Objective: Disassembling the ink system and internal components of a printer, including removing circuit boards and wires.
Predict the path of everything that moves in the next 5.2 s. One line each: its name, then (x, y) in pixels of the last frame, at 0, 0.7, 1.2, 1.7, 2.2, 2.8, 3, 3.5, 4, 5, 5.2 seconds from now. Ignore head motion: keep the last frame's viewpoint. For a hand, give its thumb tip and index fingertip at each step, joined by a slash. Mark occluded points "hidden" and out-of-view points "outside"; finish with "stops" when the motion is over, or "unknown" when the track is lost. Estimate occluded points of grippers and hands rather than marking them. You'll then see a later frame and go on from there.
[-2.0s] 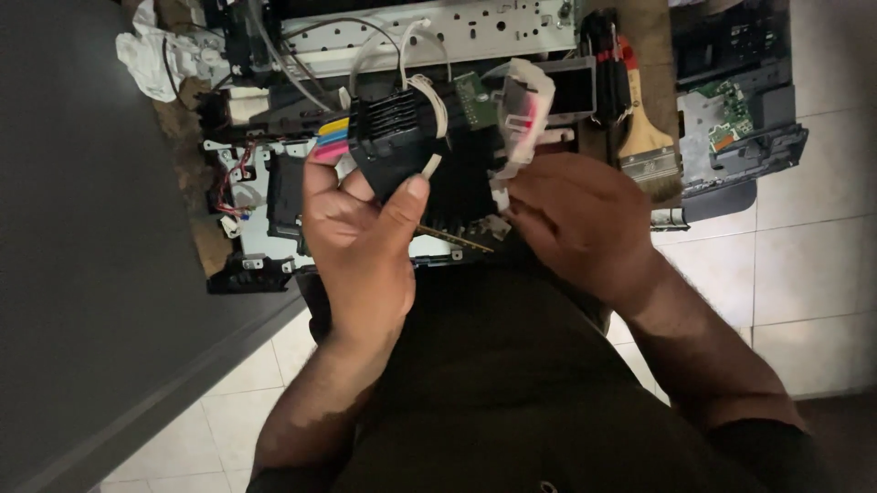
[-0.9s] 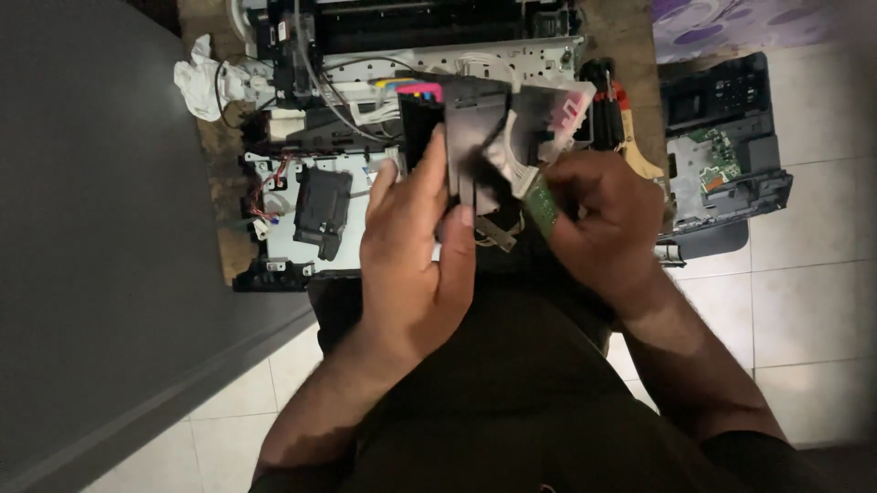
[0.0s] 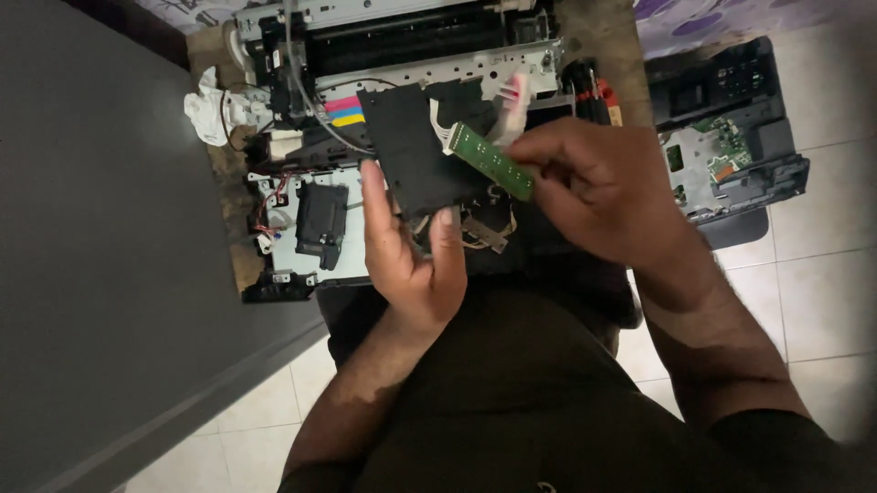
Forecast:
black ink carriage assembly with green circuit board: (432, 145) (413, 147) (405, 144) (411, 149) (395, 147) stops
left hand: (445, 216)/(371, 173) (468, 205)/(358, 161) (452, 196)/(346, 151) (461, 202)/(363, 150) (442, 197)/(353, 145) (441, 195)/(350, 147) (443, 193)/(348, 145) (452, 202)/(344, 145) (456, 209)/(343, 149) (455, 203)/(346, 144) (454, 201)/(344, 143)
right hand: (532, 169)/(514, 155) (520, 211)/(476, 179) (509, 212)/(466, 174) (512, 227)/(469, 188) (495, 272)/(465, 185) (520, 227)/(501, 174) (543, 204)/(532, 178) (499, 213)/(488, 197) (514, 205)/(502, 185) (512, 215)/(495, 197) (504, 210)/(485, 199)

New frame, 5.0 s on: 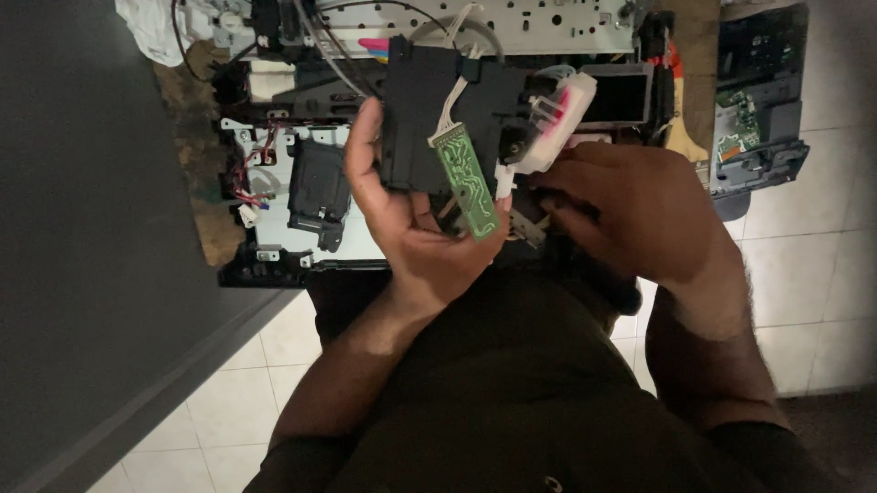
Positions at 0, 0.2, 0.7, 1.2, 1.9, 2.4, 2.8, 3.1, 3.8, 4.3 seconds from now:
small metal screw: hidden hidden hidden (551, 197) (641, 203) (630, 198) (534, 208) (511, 200) (514, 187) (502, 180)
right hand: (554, 208)/(537, 183) (548, 202)/(526, 187) (542, 199)/(531, 180) (559, 192)/(561, 193) (652, 199)/(648, 189) (636, 201)/(635, 192) (536, 208)/(544, 206) (517, 198)/(520, 199) (534, 195)/(527, 198) (521, 212)/(515, 183)

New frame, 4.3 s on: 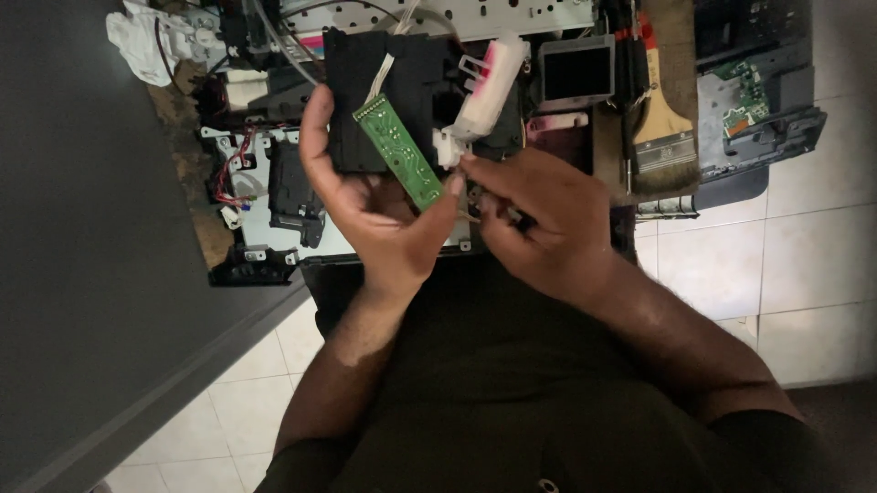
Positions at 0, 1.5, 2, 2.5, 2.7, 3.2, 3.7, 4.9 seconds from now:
right hand: (485, 193)/(470, 163) (475, 184)/(477, 178) (473, 176)/(474, 172) (480, 167)/(476, 172) (470, 168)/(478, 155) (475, 163)/(470, 163) (468, 169)/(470, 170) (467, 172)/(467, 174)

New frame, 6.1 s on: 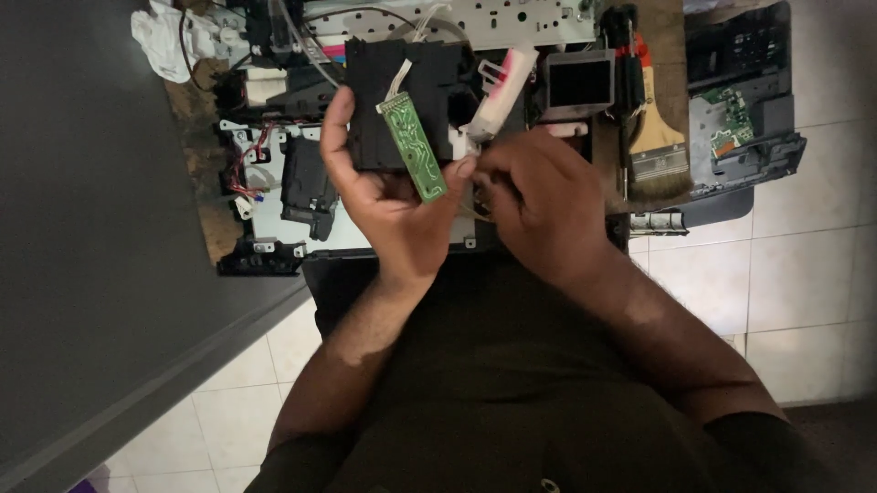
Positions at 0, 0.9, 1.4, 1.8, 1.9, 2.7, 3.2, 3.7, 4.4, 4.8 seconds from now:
black multi-bit screwdriver: (623, 63) (623, 63) (623, 63) (630, 63) (628, 61) (835, 128) (818, 108) (808, 123) (699, 240) (709, 206)
right hand: (487, 167)/(486, 172) (474, 182)/(486, 172) (644, 104)/(673, 79) (605, 94)/(635, 44) (601, 94)/(630, 50) (865, 108)/(857, 99) outside/(846, 87) (777, 190)/(835, 66) (754, 333)/(680, 256) unknown

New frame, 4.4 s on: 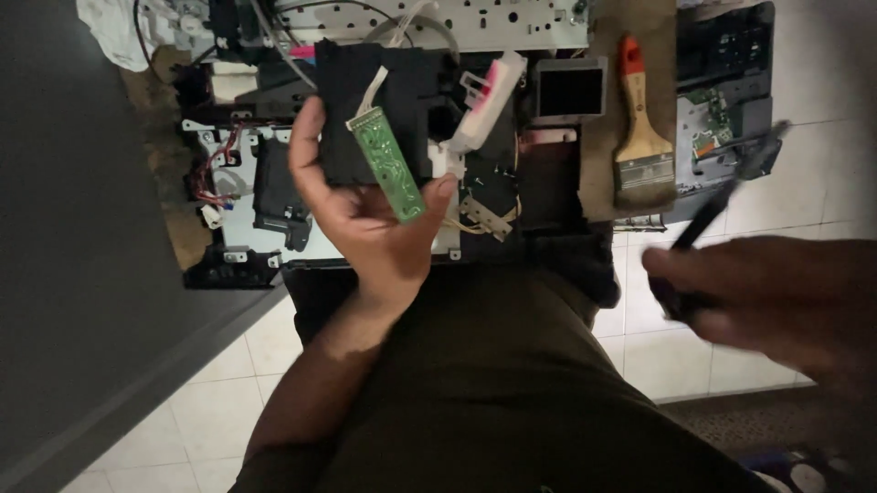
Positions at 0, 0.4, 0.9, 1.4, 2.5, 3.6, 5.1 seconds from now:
black multi-bit screwdriver: (685, 260) (699, 230) (721, 182) (618, 222) (613, 206) (617, 181) (617, 178)

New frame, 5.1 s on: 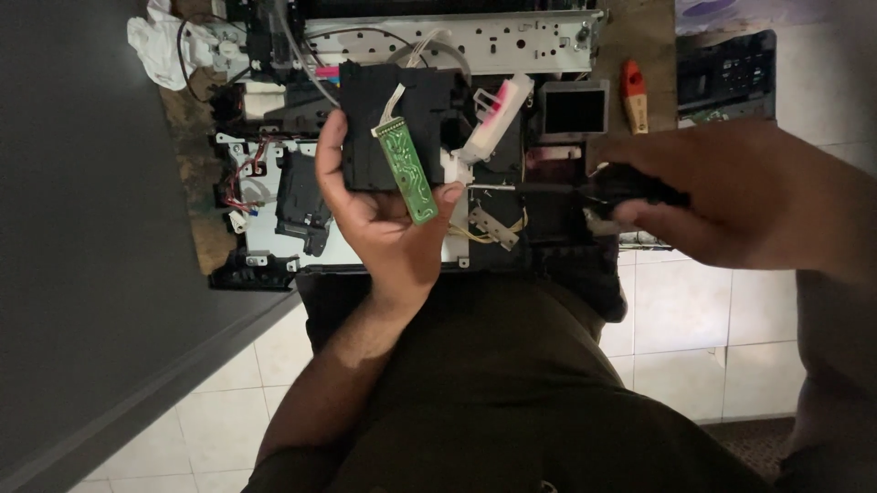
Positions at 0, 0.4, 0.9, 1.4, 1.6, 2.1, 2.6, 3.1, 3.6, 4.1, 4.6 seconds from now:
right hand: (619, 229)/(592, 155) (622, 214)/(587, 151) (631, 215)/(594, 144) (632, 216)/(583, 145) (632, 246)/(601, 168) (629, 252)/(609, 161) (625, 252)/(613, 169) (628, 248)/(607, 170) (631, 247)/(608, 167) (623, 251)/(604, 168) (624, 252)/(601, 167)

